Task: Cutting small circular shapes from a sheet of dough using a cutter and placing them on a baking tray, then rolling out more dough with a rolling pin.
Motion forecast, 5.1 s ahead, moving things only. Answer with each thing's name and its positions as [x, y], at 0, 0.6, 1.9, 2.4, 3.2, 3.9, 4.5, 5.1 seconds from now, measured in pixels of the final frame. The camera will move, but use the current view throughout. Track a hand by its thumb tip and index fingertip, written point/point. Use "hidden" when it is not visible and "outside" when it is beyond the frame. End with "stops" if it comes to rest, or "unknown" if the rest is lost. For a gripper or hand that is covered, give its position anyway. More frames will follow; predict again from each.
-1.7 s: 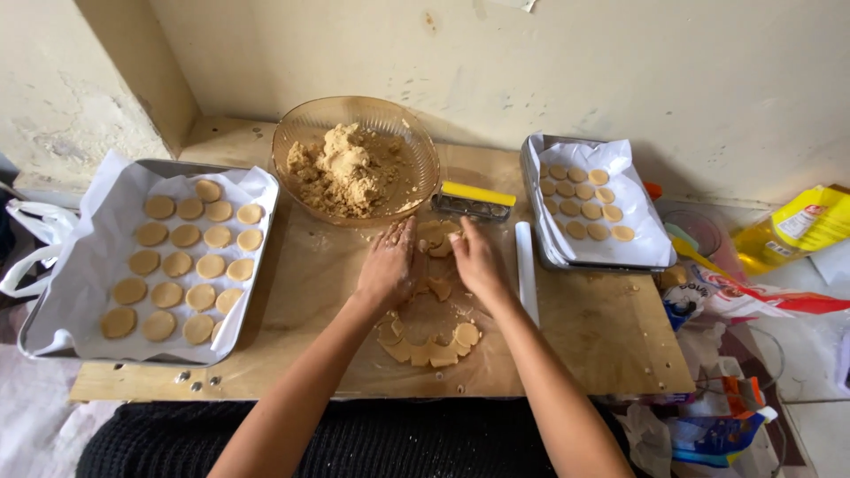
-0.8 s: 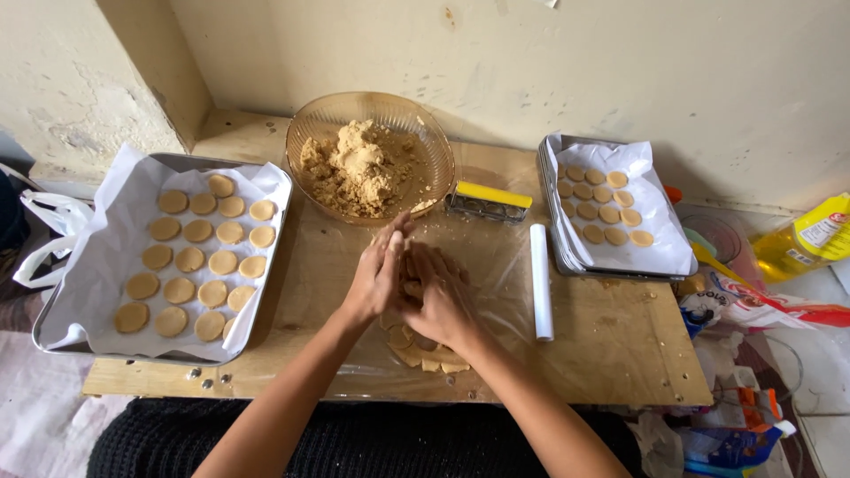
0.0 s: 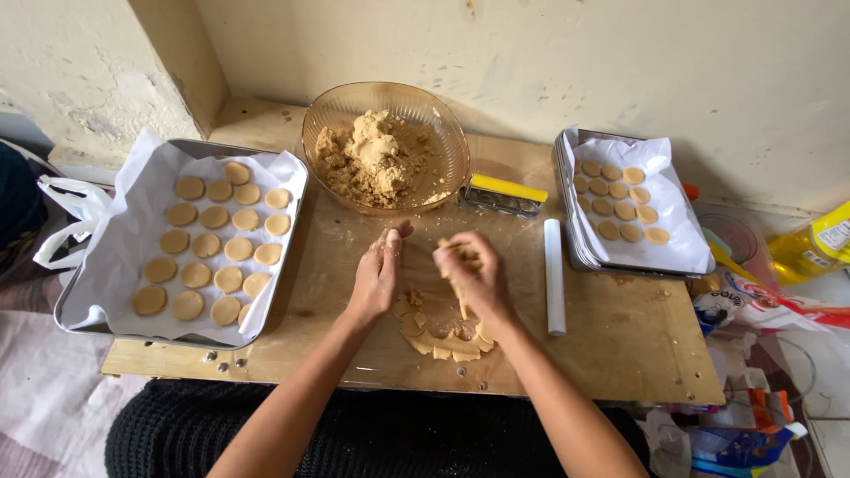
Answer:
portion of tan cookie dough: [448, 308] [443, 314] [448, 313] [446, 308] [498, 304] [503, 298] [488, 264] [493, 268]
left hand: [395, 235]/[412, 225] [422, 252]/[430, 237] [383, 269]/[393, 236] [392, 271]/[404, 241] [460, 337]/[456, 290] [460, 338]/[458, 294] [502, 253]/[493, 233] [488, 245]/[492, 255]
right hand: [439, 257]/[444, 248] [446, 301]/[456, 290] [435, 288]/[432, 274] [411, 317]/[417, 294] [490, 292]/[485, 278] [488, 302]/[489, 291] [500, 236]/[479, 249] [502, 234]/[479, 242]

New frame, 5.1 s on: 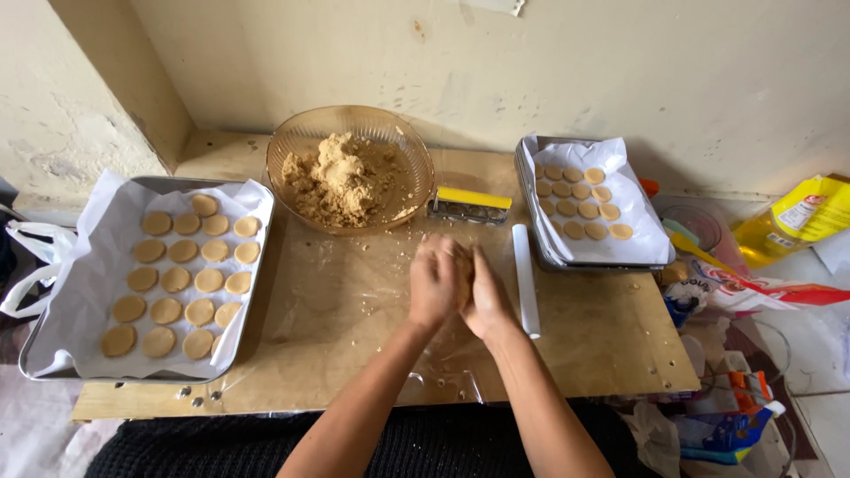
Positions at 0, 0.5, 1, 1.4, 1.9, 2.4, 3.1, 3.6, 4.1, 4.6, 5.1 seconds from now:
portion of tan cookie dough: [461, 272] [463, 269] [455, 265] [461, 270] [454, 272] [435, 251] [455, 267] [461, 259] [453, 271] [452, 276] [448, 266]
left hand: [453, 250]/[458, 260] [451, 236]/[473, 226] [469, 255]/[465, 260] [430, 226]/[446, 211] [472, 261]/[464, 265] [392, 231]/[430, 219] [467, 254]/[466, 265] [437, 230]/[441, 195] [451, 248]/[469, 262] [431, 239]/[462, 236] [438, 246]/[435, 215]
right hand: [468, 239]/[447, 249] [484, 222]/[450, 232] [471, 242]/[456, 257] [480, 227]/[445, 235] [474, 243]/[455, 250] [481, 233]/[463, 233] [483, 241]/[471, 230] [485, 223]/[452, 227] [477, 239]/[450, 264] [470, 225]/[434, 227] [466, 242]/[462, 222]

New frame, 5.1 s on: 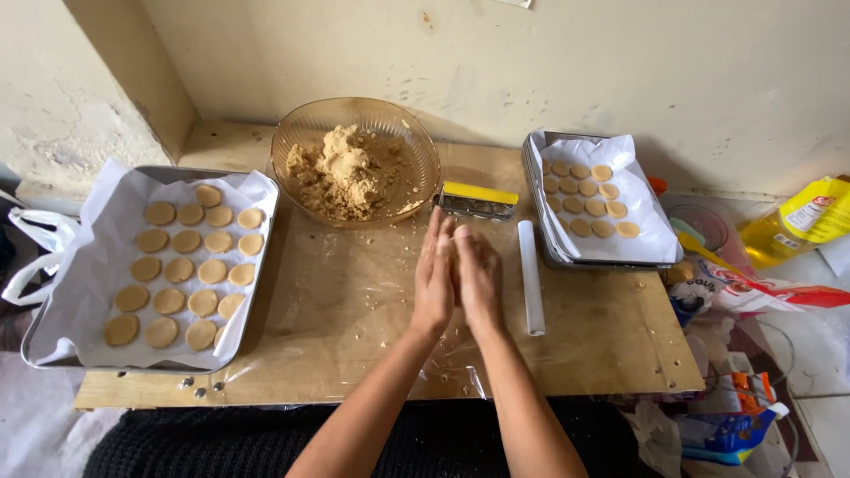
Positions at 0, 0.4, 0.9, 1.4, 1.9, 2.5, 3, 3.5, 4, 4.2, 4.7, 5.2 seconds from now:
portion of tan cookie dough: [454, 263] [440, 260] [449, 259] [446, 259] [456, 275] [444, 260] [447, 256] [444, 249] [443, 259] [438, 271] [430, 289] [434, 288]
left hand: [445, 242]/[442, 211] [456, 242]/[456, 255] [424, 238]/[453, 217] [464, 240]/[466, 251] [439, 240]/[408, 206] [408, 224]/[432, 226] [419, 237]/[451, 220] [423, 237]/[431, 214] [443, 229]/[437, 265] [422, 221]/[428, 258] [457, 292]/[447, 261] [425, 266]/[425, 231]
right hand: [473, 239]/[469, 219] [459, 243]/[474, 205] [456, 231]/[447, 259] [473, 221]/[472, 201] [480, 230]/[465, 241] [486, 217]/[494, 196] [466, 234]/[445, 247] [450, 222]/[447, 234] [461, 231]/[452, 251] [442, 238]/[444, 242] [502, 262]/[511, 255] [528, 285]/[539, 286]

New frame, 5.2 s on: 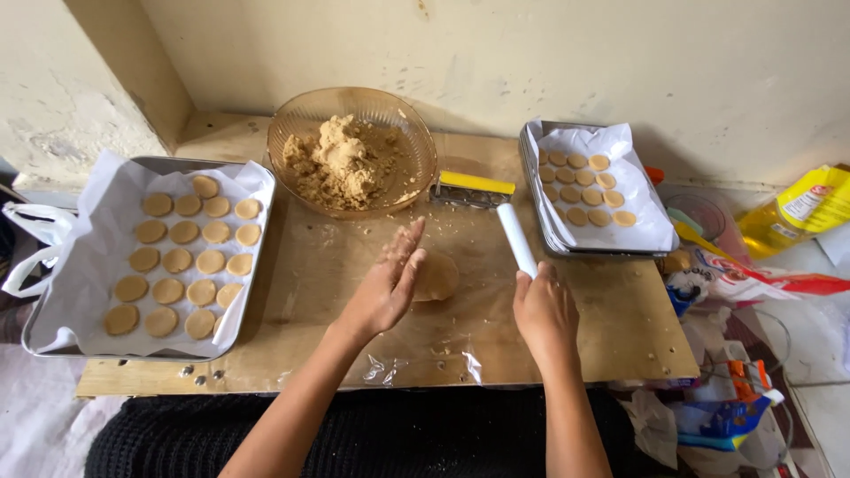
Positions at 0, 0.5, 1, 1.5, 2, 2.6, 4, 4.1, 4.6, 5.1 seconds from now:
portion of tan cookie dough: [432, 276] [426, 285] [428, 265] stops
white rolling pin: [525, 258] [433, 282] [432, 259] [428, 263] [427, 284] [427, 239] [422, 270] [423, 262] [427, 233] [424, 250]
left hand: [423, 254]/[422, 220] [429, 289]/[428, 250] [427, 257]/[426, 223] [427, 269]/[416, 223] [422, 309]/[412, 259] [422, 212]/[422, 175] [416, 302]/[408, 255] [421, 282]/[412, 239] [425, 227]/[416, 191] [418, 273]/[417, 234]
right hand: [526, 273]/[536, 274] [448, 296]/[445, 257] [441, 250]/[446, 227] [437, 243]/[443, 217] [436, 284]/[445, 243] [436, 206]/[443, 174] [433, 293]/[445, 249] [434, 274]/[446, 234] [437, 207]/[444, 178] [429, 258]/[438, 222]

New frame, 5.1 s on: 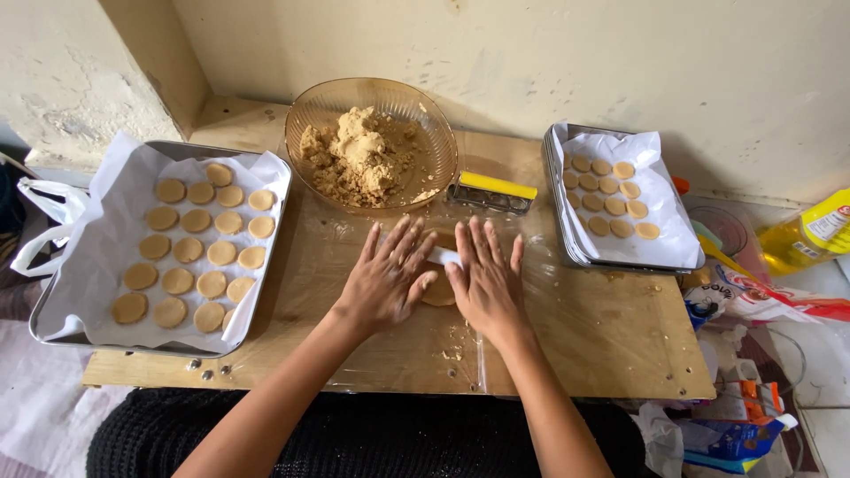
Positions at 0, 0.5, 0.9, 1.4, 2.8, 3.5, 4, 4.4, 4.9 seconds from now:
white rolling pin: [444, 256] [440, 275] [440, 280] [435, 317] [443, 286] [444, 291] [440, 308] [444, 278] [439, 310]
left hand: [436, 278]/[435, 237] [420, 280]/[422, 235] [434, 265]/[419, 222] [379, 321]/[410, 284] [434, 318]/[428, 269] [436, 256]/[432, 220] [434, 287]/[422, 246] [428, 242]/[430, 210] [432, 310]/[423, 266]
right hand: [447, 263]/[458, 226] [470, 272]/[470, 231] [454, 254]/[465, 218] [446, 337]/[462, 281] [459, 309]/[462, 268] [455, 251]/[466, 223] [450, 284]/[459, 247] [459, 239]/[469, 211] [451, 300]/[458, 261]

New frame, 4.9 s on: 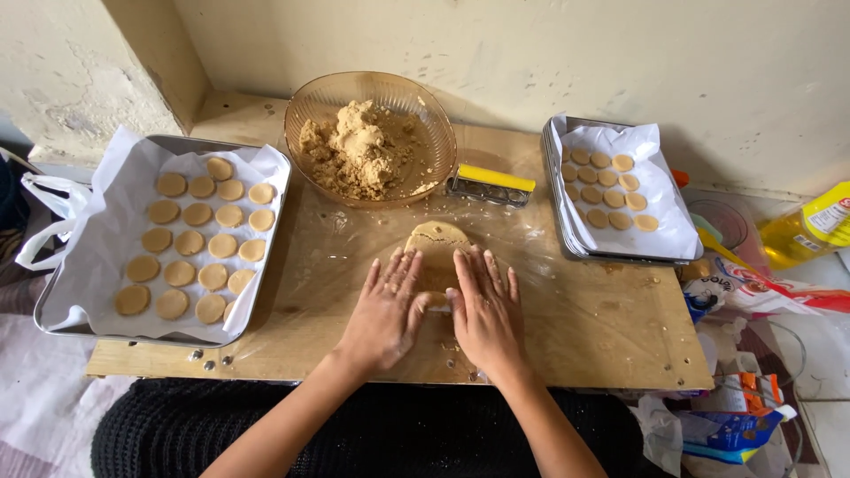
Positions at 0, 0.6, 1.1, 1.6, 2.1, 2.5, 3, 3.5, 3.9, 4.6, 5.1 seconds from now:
white rolling pin: [438, 300] [433, 291] [437, 290] [439, 291] [444, 269] [444, 275] [441, 292] [447, 263] [445, 298] [449, 247] [442, 251]
left hand: [432, 299]/[422, 256] [395, 290]/[408, 225] [397, 296]/[414, 232] [398, 292]/[421, 233] [420, 222]/[428, 202] [425, 238]/[441, 210] [413, 279]/[423, 222] [412, 222]/[442, 174] [424, 301]/[431, 245] [410, 198]/[436, 149] [431, 292]/[425, 245]
right hand: [451, 290]/[458, 252] [437, 301]/[432, 300] [461, 262]/[441, 273] [459, 274]/[458, 280] [471, 229]/[482, 211] [466, 238]/[473, 217] [463, 271]/[471, 234] [474, 225]/[473, 203] [463, 290]/[469, 248] [471, 191]/[481, 167] [462, 280]/[470, 240]

